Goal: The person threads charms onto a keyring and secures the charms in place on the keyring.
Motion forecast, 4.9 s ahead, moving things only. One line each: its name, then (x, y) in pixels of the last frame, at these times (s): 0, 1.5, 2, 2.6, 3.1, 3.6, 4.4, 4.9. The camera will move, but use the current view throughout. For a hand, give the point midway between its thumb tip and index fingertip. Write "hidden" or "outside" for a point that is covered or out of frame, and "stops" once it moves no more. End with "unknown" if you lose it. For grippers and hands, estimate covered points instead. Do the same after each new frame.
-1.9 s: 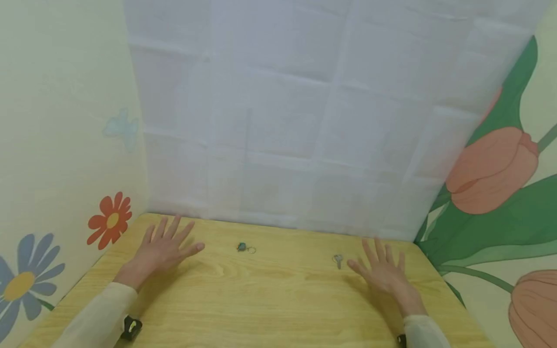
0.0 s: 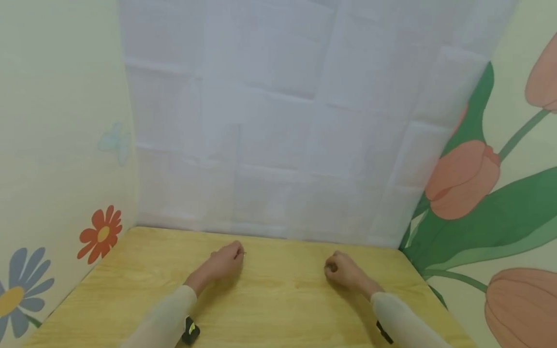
green charm with gold keyring: (243, 253) (249, 257) (261, 251) (268, 247) (276, 242) (277, 256) (277, 254) (279, 241)
silver key charm with ring: (332, 267) (314, 254) (303, 245) (296, 245) (294, 237) (297, 237) stops
left hand: (232, 257) (248, 249) (260, 245) (267, 244) (272, 250) (278, 250) (274, 247) (280, 245)
right hand: (316, 270) (304, 250) (295, 240) (289, 240) (290, 238) (291, 239) (290, 243) (293, 238)

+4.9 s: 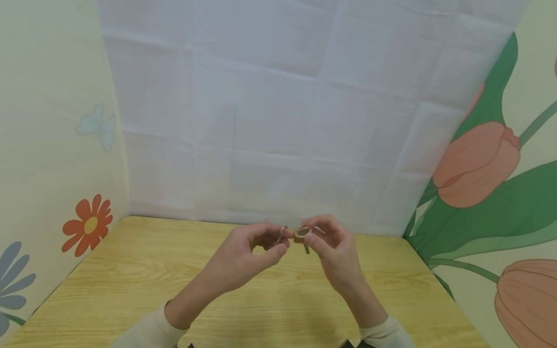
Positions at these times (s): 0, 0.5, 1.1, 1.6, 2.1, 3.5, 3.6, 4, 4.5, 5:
green charm with gold keyring: (280, 237) (285, 239) (279, 243) (282, 245) (280, 253) stops
silver key charm with ring: (304, 237) (302, 239) (307, 244) (302, 242) (298, 248) (290, 257) (290, 258) (290, 254) (296, 249) (287, 252)
left hand: (280, 241) (281, 240) (278, 235) (279, 240) (276, 243) (269, 250) (270, 250) (270, 251) (274, 251) (271, 244)
right hand: (295, 233) (293, 233) (297, 232) (289, 241) (291, 249) (281, 260) (282, 260) (283, 256) (286, 251) (284, 247)

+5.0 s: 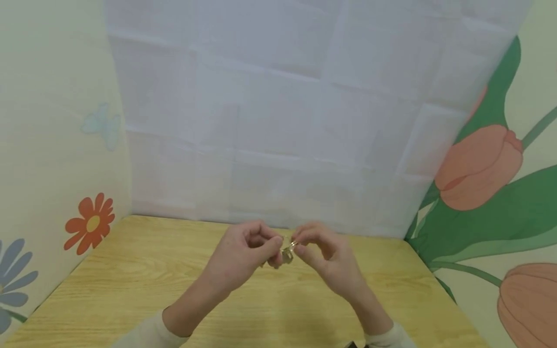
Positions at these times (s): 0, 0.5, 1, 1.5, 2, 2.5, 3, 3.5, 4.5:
green charm with gold keyring: (278, 253) (273, 259) (274, 265) (274, 254) (275, 256) (281, 252) (283, 253) (276, 251) (283, 250)
left hand: (273, 243) (273, 248) (277, 256) (275, 242) (274, 245) (275, 246) (277, 246) (272, 242) (277, 248)

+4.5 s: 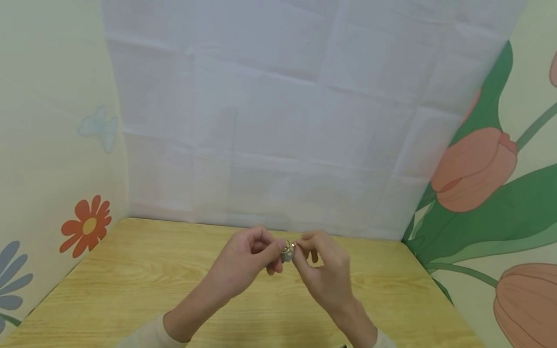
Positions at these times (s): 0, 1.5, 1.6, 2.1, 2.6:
green charm with gold keyring: (281, 251) (275, 250) (274, 249) (270, 259) (263, 267)
silver key charm with ring: (289, 253) (293, 247) (294, 247) (292, 256) (286, 271)
left hand: (275, 249) (268, 249) (265, 248) (258, 261) (253, 270)
right hand: (289, 247) (286, 249) (285, 250) (281, 255) (279, 268)

